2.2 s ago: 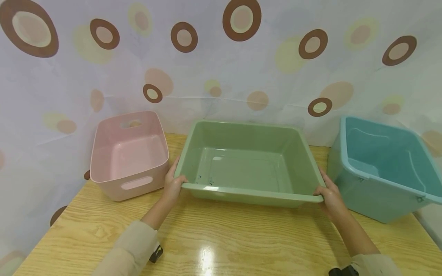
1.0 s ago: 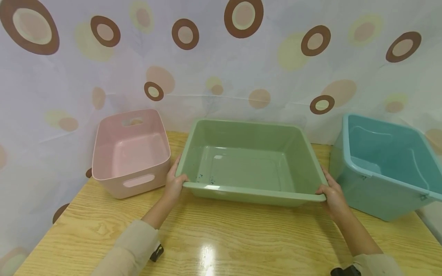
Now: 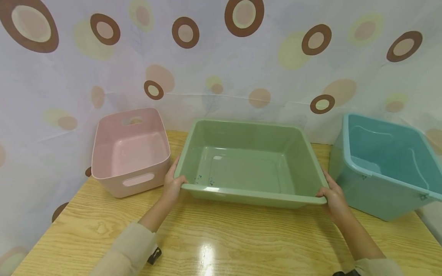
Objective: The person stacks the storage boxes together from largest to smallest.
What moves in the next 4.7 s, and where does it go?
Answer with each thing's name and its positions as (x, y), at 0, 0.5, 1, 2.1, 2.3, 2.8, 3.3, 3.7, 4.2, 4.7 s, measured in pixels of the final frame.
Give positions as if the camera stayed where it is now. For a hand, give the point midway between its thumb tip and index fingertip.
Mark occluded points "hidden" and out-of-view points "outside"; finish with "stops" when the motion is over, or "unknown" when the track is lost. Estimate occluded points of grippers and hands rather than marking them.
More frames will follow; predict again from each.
left hand: (189, 167) (188, 168) (188, 169) (188, 170) (187, 171) (187, 172) (187, 174) stops
right hand: (320, 177) (321, 178) (322, 181) (323, 183) (323, 184) stops

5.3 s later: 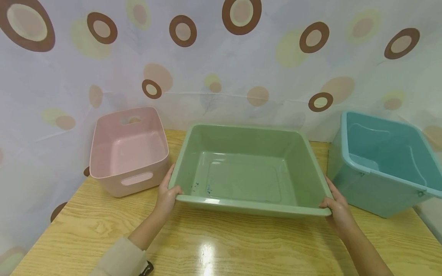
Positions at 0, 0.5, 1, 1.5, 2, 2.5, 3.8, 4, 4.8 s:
right hand: (323, 186) (323, 186) (324, 187) (325, 189) (325, 189) (324, 188) (324, 189) (323, 187) (334, 175)

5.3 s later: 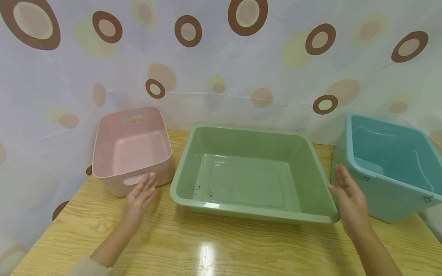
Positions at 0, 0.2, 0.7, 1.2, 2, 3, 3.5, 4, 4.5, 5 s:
left hand: (160, 178) (155, 180) (147, 182) (135, 187) (109, 186) (96, 181) (97, 175) (98, 169) (101, 166) (105, 165)
right hand: (336, 170) (326, 168) (305, 168) (281, 168) (263, 168) unknown

